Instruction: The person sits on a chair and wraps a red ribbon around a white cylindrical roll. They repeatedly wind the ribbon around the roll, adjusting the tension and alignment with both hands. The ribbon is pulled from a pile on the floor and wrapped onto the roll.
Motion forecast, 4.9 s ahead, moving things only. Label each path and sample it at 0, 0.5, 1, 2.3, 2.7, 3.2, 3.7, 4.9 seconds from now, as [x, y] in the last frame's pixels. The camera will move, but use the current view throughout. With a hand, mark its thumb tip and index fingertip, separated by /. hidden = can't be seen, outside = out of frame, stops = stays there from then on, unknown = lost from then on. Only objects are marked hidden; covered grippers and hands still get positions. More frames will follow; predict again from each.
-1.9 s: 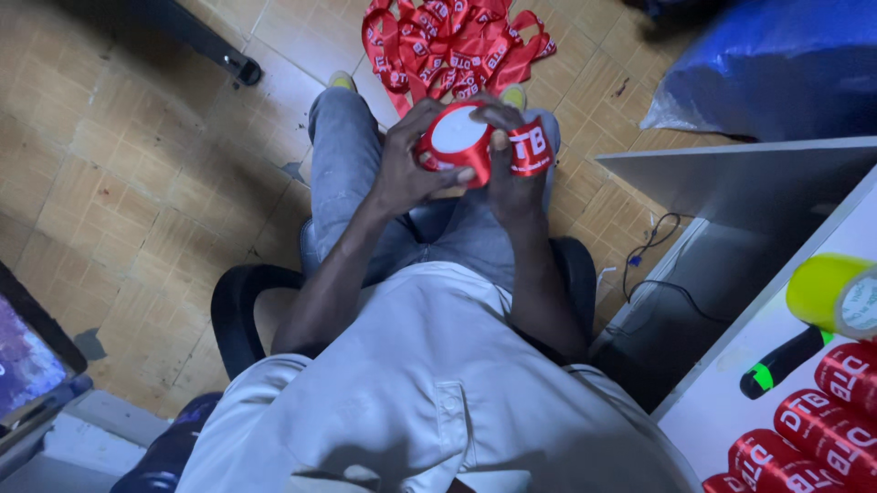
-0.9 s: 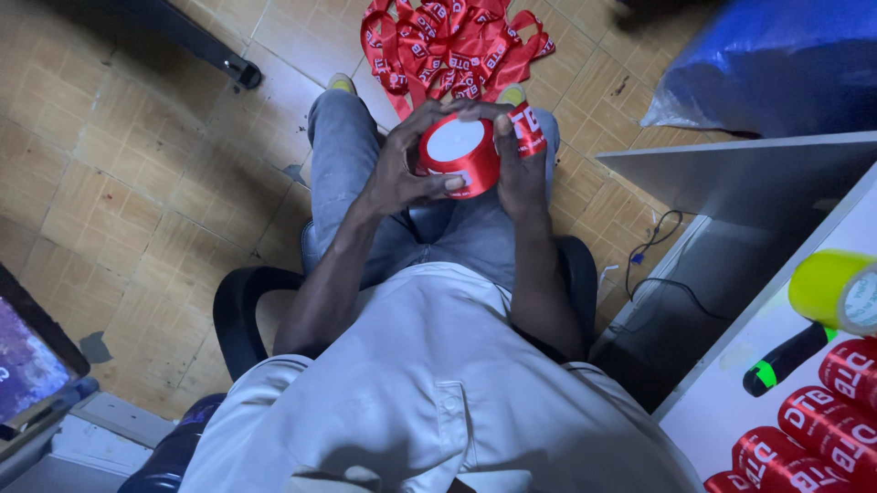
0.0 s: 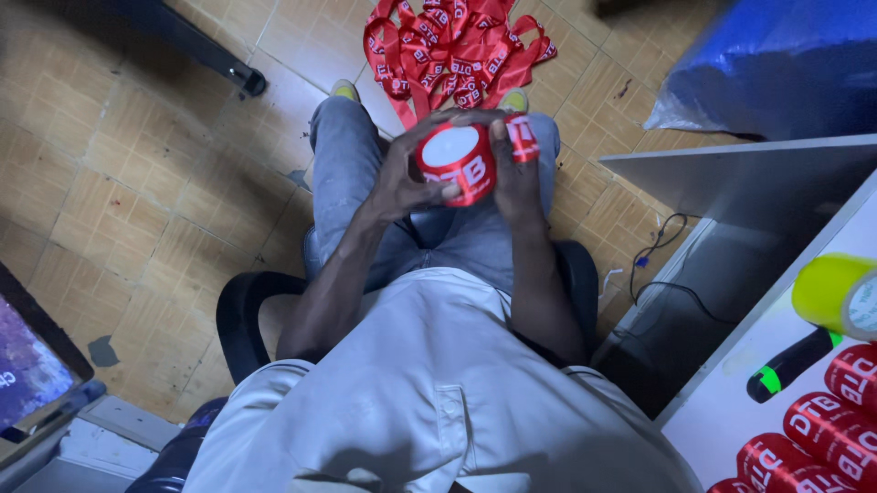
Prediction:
white-cored roll of red ribbon: [455, 160] [453, 157] [454, 157] [452, 144] [454, 130] [446, 133] [453, 140] [456, 129]
left hand: [458, 191]/[458, 120] [465, 191]/[461, 117] [463, 192]/[457, 123] [468, 177]/[453, 112] [473, 157]/[452, 99] [471, 161]/[449, 103] [466, 172]/[452, 114] [481, 160]/[458, 105]
right hand: [491, 128]/[473, 128] [483, 113]/[461, 120] [485, 123]/[460, 115] [490, 124]/[469, 114] [482, 129]/[471, 101] [480, 131]/[463, 104] [489, 114]/[476, 124] [487, 139]/[510, 131]

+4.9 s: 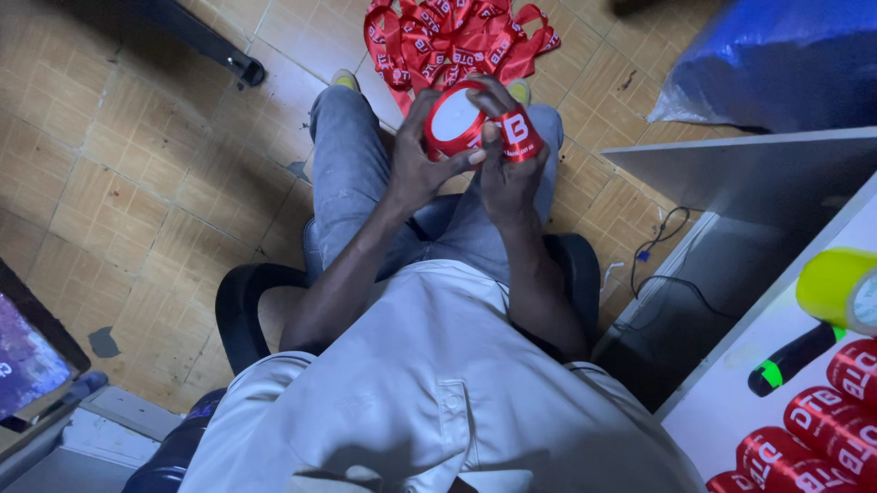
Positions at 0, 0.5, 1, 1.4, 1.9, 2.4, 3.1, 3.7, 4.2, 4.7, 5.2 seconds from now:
white-cored roll of red ribbon: [458, 122] [449, 124] [456, 128] [462, 124] [462, 140] [465, 138] [459, 117] [469, 152] [470, 134] [467, 131] [447, 129]
loose red printed ribbon: [456, 41] [455, 32] [441, 29] [436, 30] [434, 37] [451, 34] stops
left hand: [483, 153]/[460, 97] [469, 151]/[451, 97] [478, 160]/[456, 96] [479, 148]/[457, 97] [478, 171]/[468, 107] [469, 174]/[467, 106] [473, 150]/[452, 93] [467, 192]/[473, 112] [465, 165]/[459, 106] [468, 166]/[456, 113] [471, 165]/[453, 104]
right hand: [490, 132]/[513, 124] [483, 105]/[496, 117] [483, 90]/[475, 118] [485, 91]/[470, 97] [498, 96]/[488, 119] [495, 98]/[475, 87] [497, 85]/[491, 92] [506, 107]/[486, 103] [517, 113]/[500, 102] [500, 116]/[486, 98] [499, 119]/[490, 135]

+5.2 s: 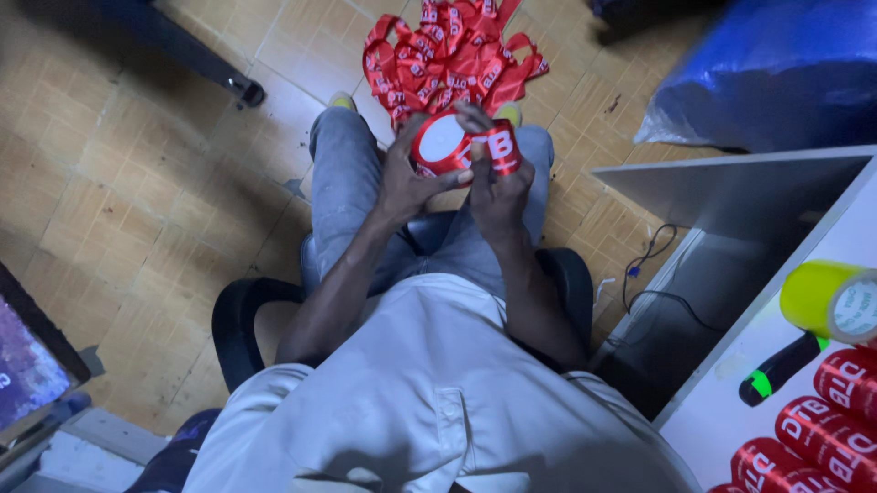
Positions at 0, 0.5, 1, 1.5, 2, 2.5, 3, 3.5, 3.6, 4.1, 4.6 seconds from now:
white-cored roll of red ribbon: [444, 147] [441, 154] [452, 159] [459, 159] [448, 132] [454, 160] [449, 154] [466, 154] [465, 159] stops
left hand: [467, 181]/[450, 124] [470, 189]/[448, 125] [476, 201]/[451, 129] [478, 197]/[461, 132] [442, 128]/[465, 126] [465, 171]/[468, 151] [476, 188]/[450, 128] [476, 188]/[458, 131] [473, 193]/[460, 133] [463, 194]/[456, 137] [466, 198]/[457, 116]
right hand: [493, 138]/[485, 153] [473, 146]/[467, 142] [500, 135]/[487, 162] [495, 124]/[479, 146] [515, 118]/[488, 106] [452, 168]/[457, 116] [487, 173]/[483, 125] [499, 134]/[478, 117] [499, 136]/[480, 121] [487, 121]/[468, 133] [500, 135]/[481, 126]

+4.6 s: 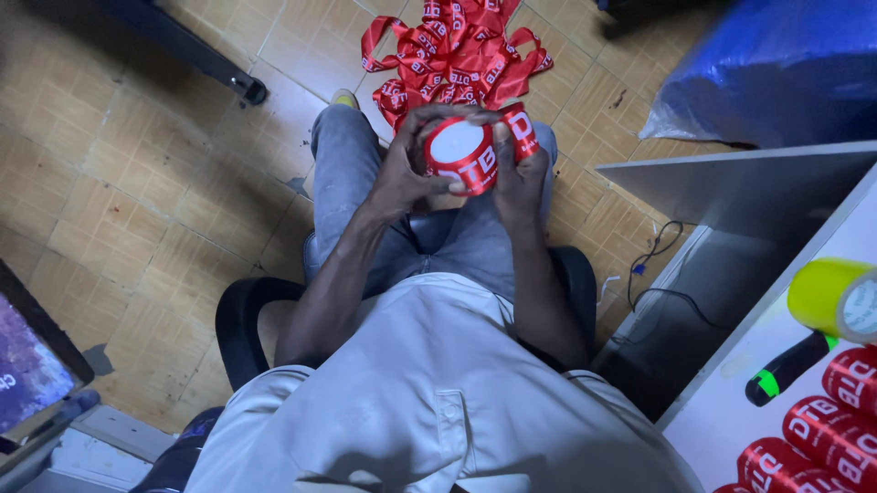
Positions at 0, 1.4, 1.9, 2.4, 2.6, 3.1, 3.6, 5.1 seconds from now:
white-cored roll of red ribbon: [460, 155] [453, 136] [447, 146] [453, 160] [462, 141] [470, 149] [443, 155] [448, 165]
left hand: [464, 192]/[455, 108] [467, 164]/[448, 123] [465, 171]/[448, 124] [483, 196]/[465, 114] [466, 171]/[441, 113] [473, 187]/[447, 120] [469, 181]/[444, 130] [464, 204]/[455, 133]
right hand: [498, 127]/[480, 118] [470, 120]/[463, 112] [471, 124]/[461, 117] [489, 126]/[479, 145] [509, 122]/[498, 139] [521, 125]/[503, 139] [477, 129]/[462, 119] [478, 126]/[470, 151]

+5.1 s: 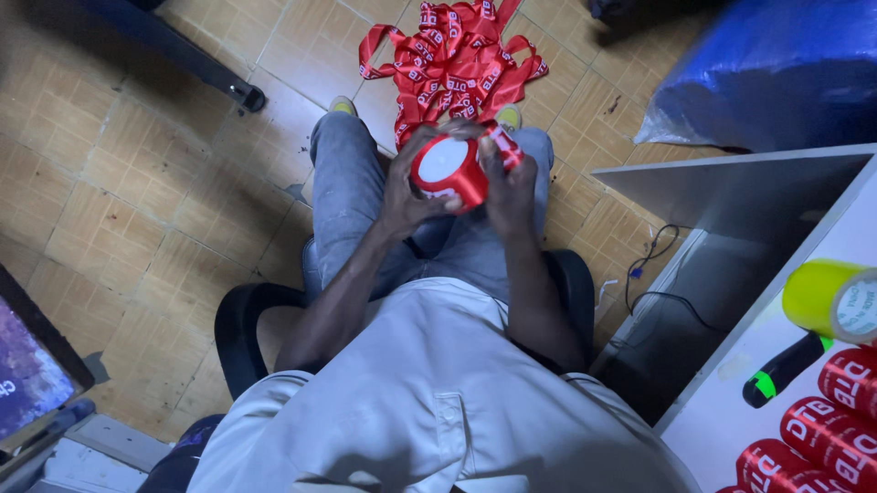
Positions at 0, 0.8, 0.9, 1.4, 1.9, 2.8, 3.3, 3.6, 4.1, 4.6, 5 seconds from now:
white-cored roll of red ribbon: [448, 170] [454, 160] [458, 172] [456, 167] [459, 155] [456, 157] [444, 156] [456, 157] [461, 150] [454, 158] [437, 163]
left hand: [464, 208]/[455, 138] [454, 192]/[445, 144] [457, 211]/[450, 150] [447, 199]/[451, 136] [467, 188]/[452, 127] [465, 182]/[445, 137] [460, 177]/[436, 124] [481, 194]/[454, 113] [460, 184]/[442, 133] [468, 191]/[443, 129] [478, 187]/[439, 136]
right hand: [478, 132]/[470, 157] [464, 127]/[457, 147] [477, 116]/[464, 148] [482, 127]/[475, 149] [480, 132]/[473, 161] [483, 129]/[476, 146] [466, 138]/[456, 140] [499, 128]/[486, 145] [510, 127]/[493, 151] [499, 135]/[483, 153] [467, 158]/[458, 165]

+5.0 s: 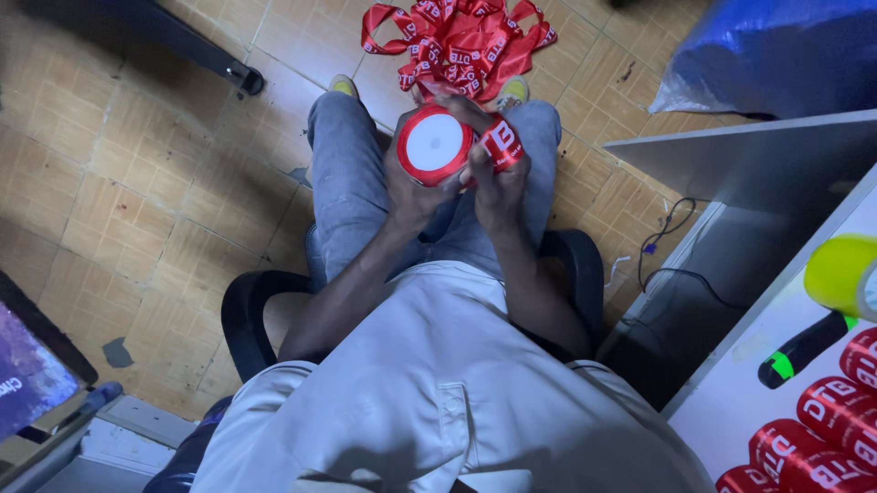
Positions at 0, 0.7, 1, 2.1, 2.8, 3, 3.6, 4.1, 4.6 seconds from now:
white-cored roll of red ribbon: [436, 145] [452, 140] [453, 153] [447, 154] [448, 146] [447, 151] [449, 144] [447, 139] [441, 144]
loose red printed ribbon: [462, 44] [461, 43] [459, 50] [461, 54] [455, 61] [455, 63] [459, 66] stops
left hand: [480, 170]/[438, 116] [476, 177]/[454, 113] [482, 179]/[459, 111] [465, 161]/[459, 129] [450, 137]/[458, 124] [453, 144]/[466, 124] [462, 147]/[467, 127] [462, 152]/[448, 130] [463, 152]/[445, 130]
right hand: [465, 139]/[457, 146] [486, 113]/[482, 130] [482, 112]/[473, 118] [471, 118]/[460, 113] [482, 121]/[462, 115] [486, 118]/[472, 128] [484, 109]/[458, 110] [476, 120]/[481, 147] [474, 130]/[481, 156]

